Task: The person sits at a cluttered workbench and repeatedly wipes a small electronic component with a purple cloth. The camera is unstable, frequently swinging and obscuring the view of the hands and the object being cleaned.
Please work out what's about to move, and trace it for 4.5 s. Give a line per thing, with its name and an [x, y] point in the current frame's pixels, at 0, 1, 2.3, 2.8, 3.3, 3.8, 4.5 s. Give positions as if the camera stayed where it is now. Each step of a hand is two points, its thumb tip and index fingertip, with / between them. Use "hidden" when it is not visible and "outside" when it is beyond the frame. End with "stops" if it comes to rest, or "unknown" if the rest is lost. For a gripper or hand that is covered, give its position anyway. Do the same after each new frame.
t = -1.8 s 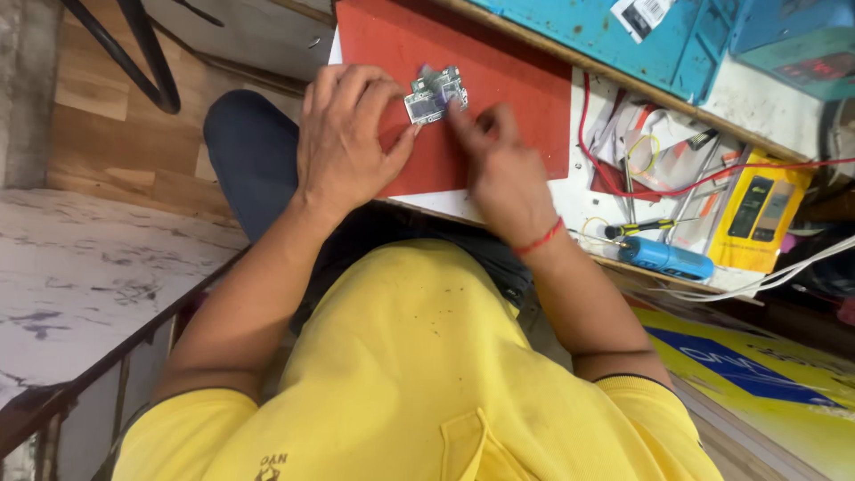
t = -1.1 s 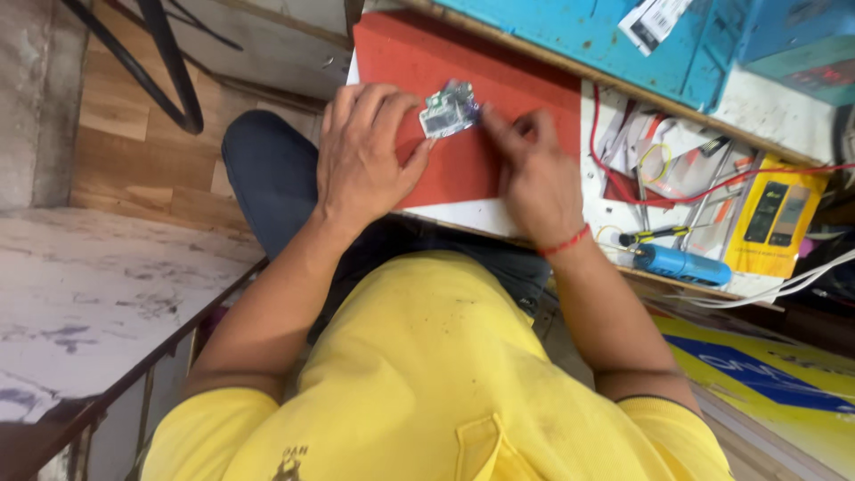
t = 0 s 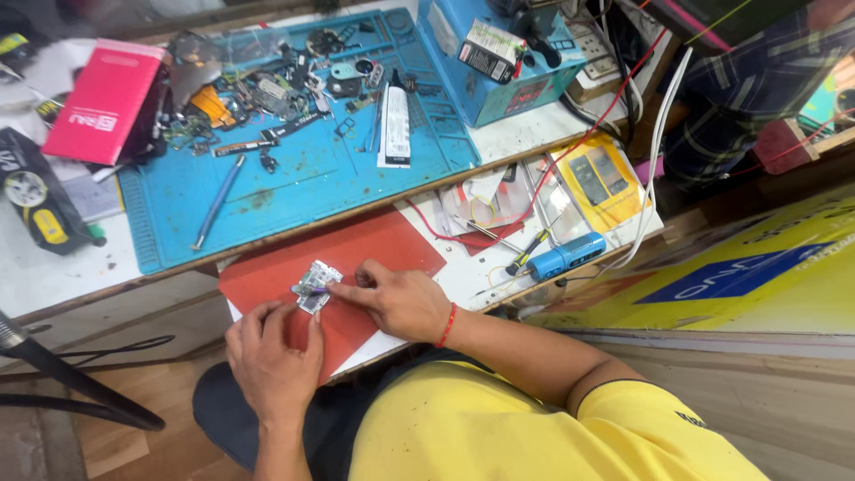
purple toothbrush: [325, 287] [328, 293] [263, 447] [303, 310] [298, 326] [305, 321] [308, 324]
small phone circuit board: [315, 286] [314, 290] [290, 310] [289, 313] [297, 307] stops
left hand: [313, 317]/[291, 302] [310, 326]/[290, 310] [298, 335]/[283, 333] [299, 341]/[282, 334] [305, 333]/[284, 331] [298, 336]/[268, 320] [297, 336]/[264, 319]
right hand: [367, 301]/[330, 286] [364, 306]/[327, 290] [317, 410]/[265, 440] [340, 314]/[307, 308] [345, 327]/[292, 325] [349, 317]/[304, 310] [361, 314]/[313, 308]

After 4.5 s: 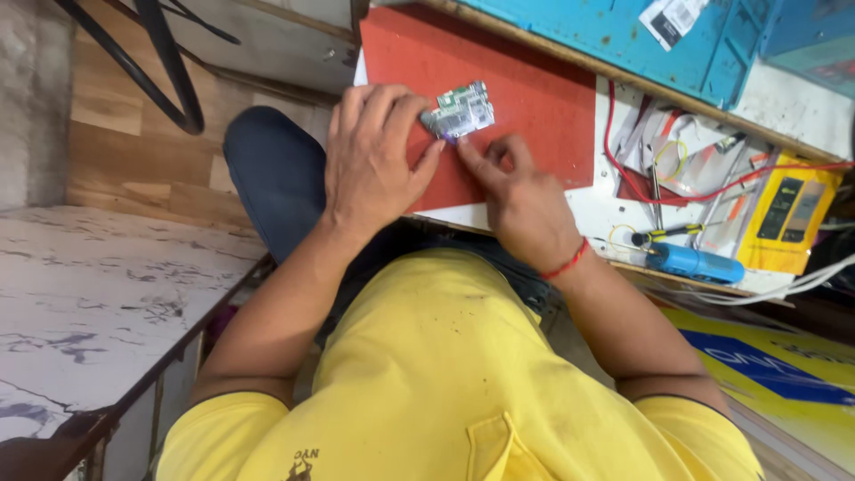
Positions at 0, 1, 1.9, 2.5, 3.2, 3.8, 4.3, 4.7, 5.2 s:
purple toothbrush: [452, 139] [477, 112] [470, 126] [464, 110] [469, 135] [476, 114] [481, 92] [469, 129] [497, 93]
small phone circuit board: [462, 111] [465, 99] [465, 97] [466, 99] [466, 106] [465, 109] [461, 106] [467, 107] [474, 89]
left hand: [438, 143]/[427, 100] [439, 139]/[427, 95] [437, 135]/[427, 107] [440, 141]/[425, 88] [441, 142]/[430, 99] [441, 134]/[429, 88] [441, 143]/[427, 96] [437, 144]/[428, 108] [446, 127]/[435, 93]
right hand: [508, 170]/[473, 127] [508, 150]/[475, 104] [518, 171]/[486, 112] [510, 159]/[477, 108] [527, 175]/[495, 126] [506, 161]/[474, 114] [508, 148]/[480, 103] [500, 159]/[468, 111] [529, 153]/[500, 91]

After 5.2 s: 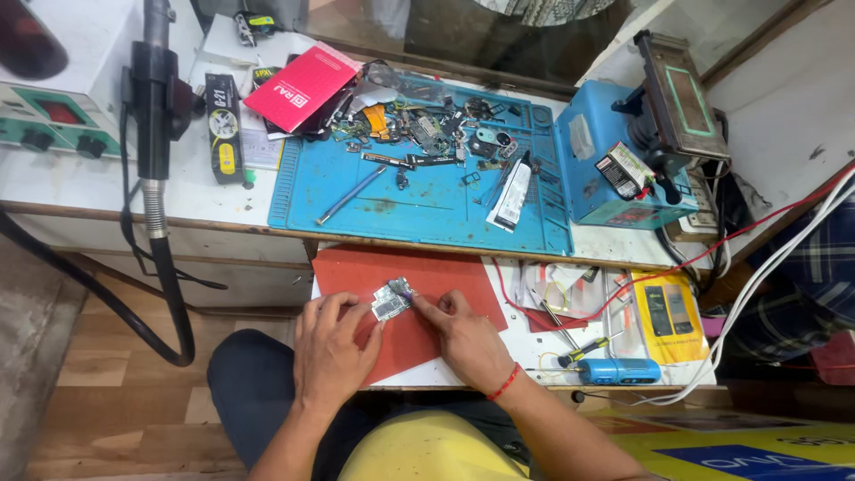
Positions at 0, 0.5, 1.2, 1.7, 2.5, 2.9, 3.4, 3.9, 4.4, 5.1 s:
purple toothbrush: [410, 295] [392, 326] [468, 327] [495, 267] [399, 302] [396, 311] [410, 295] [411, 299] [426, 281] [416, 282]
right hand: [445, 327]/[411, 294] [430, 352]/[396, 319] [483, 342]/[469, 322] [506, 301]/[496, 272] [437, 327]/[406, 307] [436, 329]/[396, 305] [449, 324]/[416, 300] [448, 318]/[415, 295] [458, 318]/[432, 287] [451, 316]/[420, 287]

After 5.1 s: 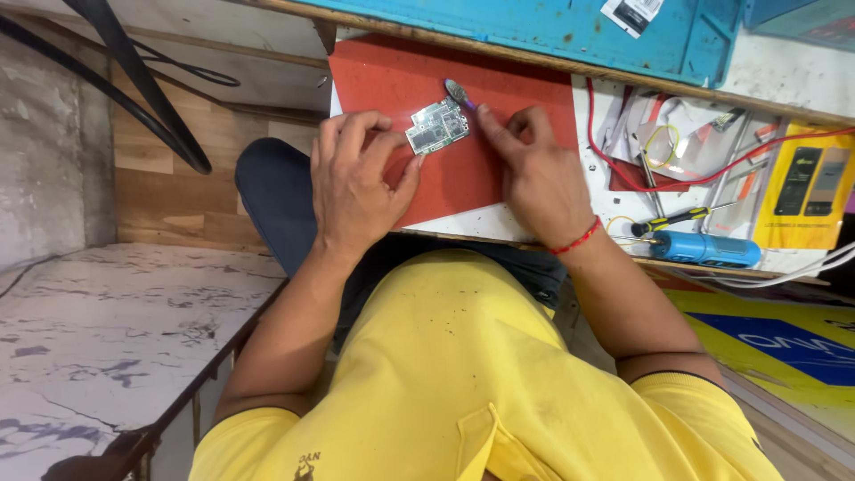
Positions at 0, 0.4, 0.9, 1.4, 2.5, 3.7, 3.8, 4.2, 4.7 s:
purple toothbrush: [473, 107] [450, 150] [474, 138] [465, 142] [566, 82] [452, 133] [448, 139] [460, 122] [457, 131]
right hand: [513, 162]/[478, 115] [500, 188]/[462, 150] [513, 178]/[475, 137] [504, 185]/[468, 146] [565, 152]/[577, 94] [499, 176]/[463, 138] [494, 178]/[455, 145] [504, 168]/[465, 129] [505, 174]/[469, 131]

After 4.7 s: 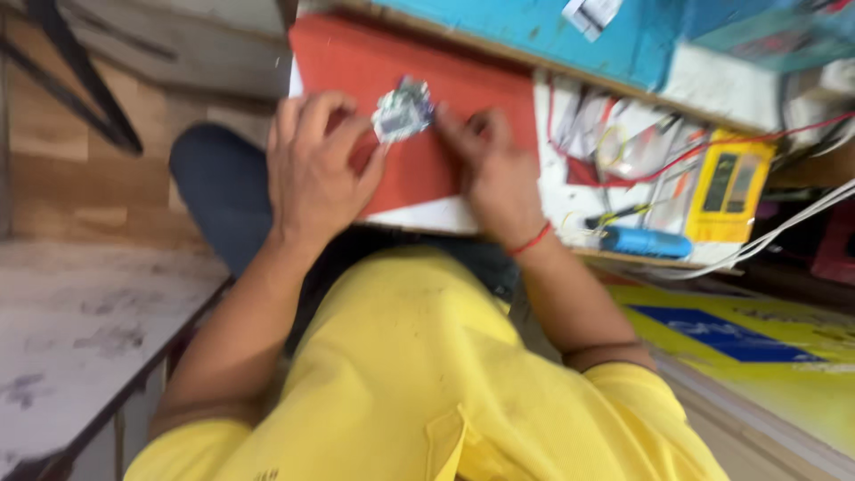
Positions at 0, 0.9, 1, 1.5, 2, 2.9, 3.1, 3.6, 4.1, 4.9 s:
purple toothbrush: [432, 112] [433, 111] [422, 131] [397, 109] [437, 104] [421, 142] [421, 153] [434, 146] [415, 140] [443, 102]
small phone circuit board: [402, 112] [412, 114] [413, 112] [413, 112] [410, 106] [414, 116] [415, 118] [416, 112] [415, 114] [422, 111]
right hand: [479, 160]/[445, 112] [477, 162]/[445, 123] [465, 174]/[430, 133] [452, 166]/[415, 121] [475, 153]/[446, 114] [473, 176]/[428, 130] [463, 186]/[427, 145] [466, 179]/[438, 132] [476, 176]/[434, 144] [489, 138]/[448, 108]

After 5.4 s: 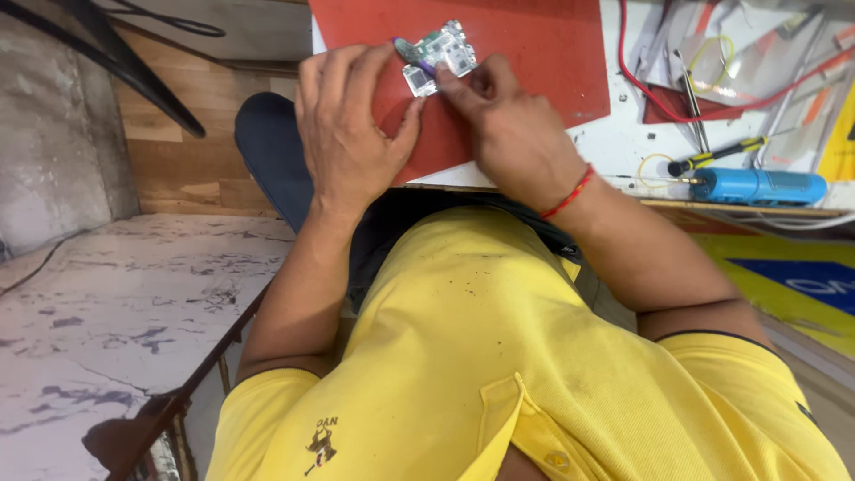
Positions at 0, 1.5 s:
purple toothbrush: [429, 68] [520, 34]
small phone circuit board: [440, 59] [418, 74]
left hand: [419, 111]/[393, 60] [402, 107]/[380, 90]
right hand: [490, 131]/[447, 82] [531, 57]/[535, 46]

